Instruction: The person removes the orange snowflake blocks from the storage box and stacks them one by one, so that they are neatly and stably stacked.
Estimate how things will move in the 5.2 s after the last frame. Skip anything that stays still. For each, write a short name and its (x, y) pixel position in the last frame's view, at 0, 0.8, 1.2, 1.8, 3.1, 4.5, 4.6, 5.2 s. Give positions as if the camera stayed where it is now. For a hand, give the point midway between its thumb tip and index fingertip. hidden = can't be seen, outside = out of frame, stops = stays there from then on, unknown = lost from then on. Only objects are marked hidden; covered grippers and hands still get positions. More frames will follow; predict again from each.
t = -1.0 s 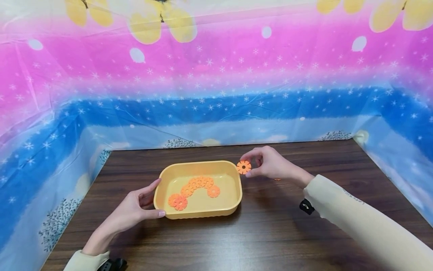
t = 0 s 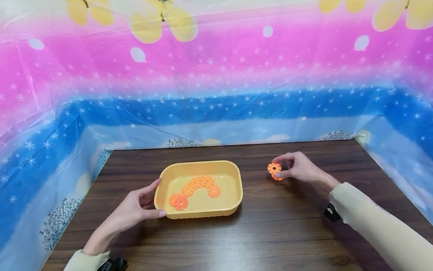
right hand: (267, 167) (271, 171) (271, 172) (271, 173) (267, 171) (218, 179) (217, 180) (207, 187)

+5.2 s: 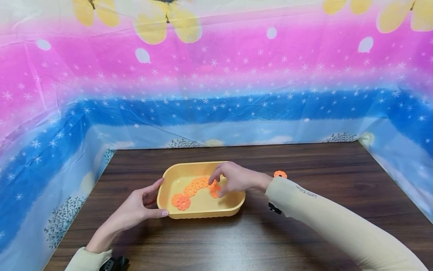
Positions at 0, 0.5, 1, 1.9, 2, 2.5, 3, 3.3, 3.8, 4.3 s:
orange snowflake block: (216, 192) (216, 192) (215, 192) (205, 197) stops
right hand: (210, 188) (209, 190) (210, 191) (200, 197) stops

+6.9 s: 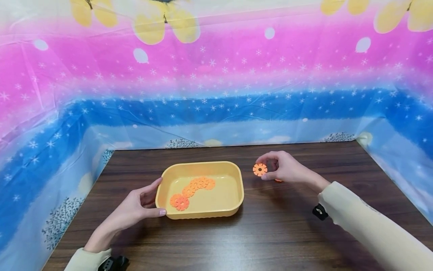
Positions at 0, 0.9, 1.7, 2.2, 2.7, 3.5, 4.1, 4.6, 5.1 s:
orange snowflake block: (260, 169) (280, 172) stops
right hand: (253, 169) (273, 171) (271, 173) (271, 174) (271, 174) (261, 168) (210, 178) (198, 182) (196, 187)

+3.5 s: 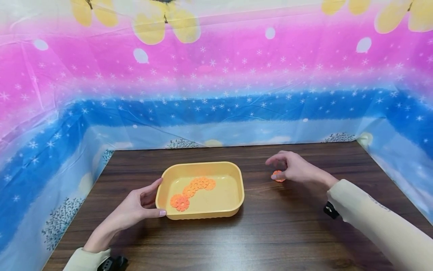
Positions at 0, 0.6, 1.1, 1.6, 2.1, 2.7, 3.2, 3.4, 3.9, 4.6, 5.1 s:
orange snowflake block: (202, 183) (202, 183) (202, 183) (202, 185) (202, 185) (203, 187) (203, 187) (203, 187) (204, 187) (209, 183) (222, 173)
right hand: (262, 169) (211, 178) (198, 182) (197, 187) (198, 185) (199, 187) (199, 187) (199, 188) (200, 187) (205, 182) (216, 173)

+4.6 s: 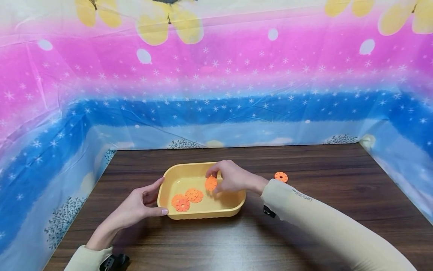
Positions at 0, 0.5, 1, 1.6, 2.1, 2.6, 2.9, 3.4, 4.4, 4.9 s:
orange snowflake block: (211, 184) (224, 174) (241, 168) (263, 168) (278, 170) (283, 174) stops
right hand: (206, 183) (218, 174) (235, 168) (256, 168) (270, 169) (276, 173) stops

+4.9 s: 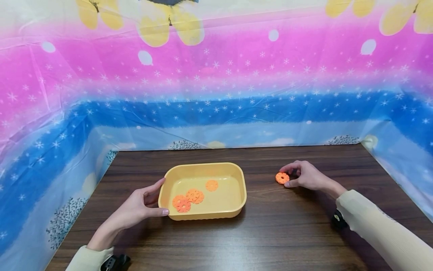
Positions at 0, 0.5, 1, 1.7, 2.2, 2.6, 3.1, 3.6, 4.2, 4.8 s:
right hand: (275, 176) (275, 176) (275, 172) (241, 172) (220, 174) (210, 179) (205, 184) (205, 186) stops

